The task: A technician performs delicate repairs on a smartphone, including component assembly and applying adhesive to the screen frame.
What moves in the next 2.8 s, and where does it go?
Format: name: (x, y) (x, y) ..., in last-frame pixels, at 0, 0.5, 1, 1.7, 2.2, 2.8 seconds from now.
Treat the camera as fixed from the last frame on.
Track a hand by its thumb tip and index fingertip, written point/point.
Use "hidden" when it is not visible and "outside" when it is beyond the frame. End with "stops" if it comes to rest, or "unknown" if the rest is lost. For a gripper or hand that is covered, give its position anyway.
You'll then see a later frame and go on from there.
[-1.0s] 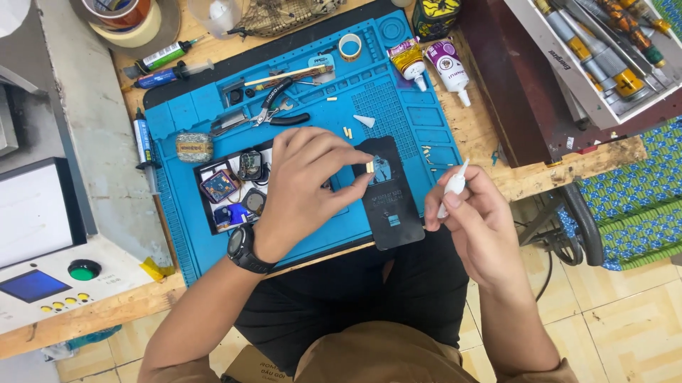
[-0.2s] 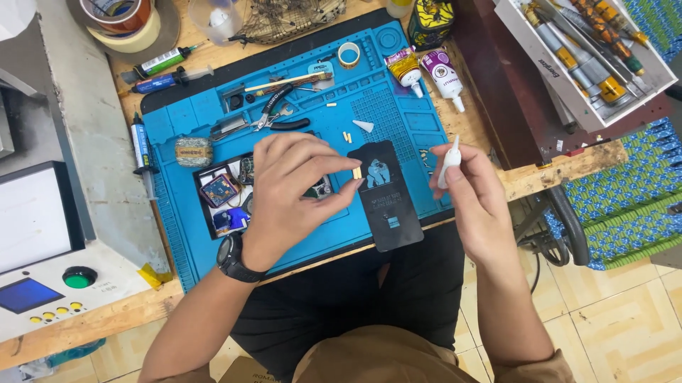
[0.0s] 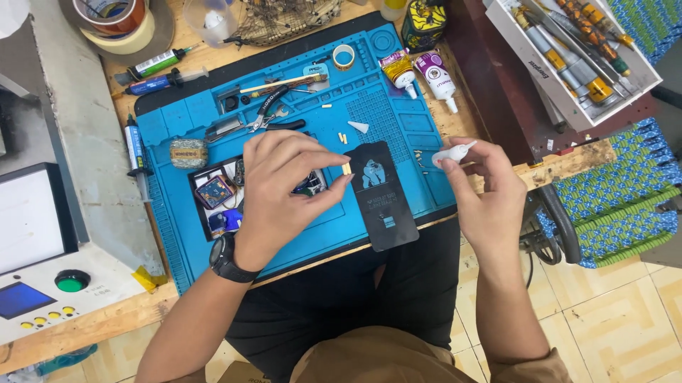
small white glue bottle: (450, 155) (456, 140) (449, 131) (439, 102) stops
right hand: (443, 162)/(453, 144) (452, 146)/(464, 131) (445, 138)/(455, 125) (436, 112)/(447, 95) (436, 114)/(449, 93) (435, 122)/(452, 93)

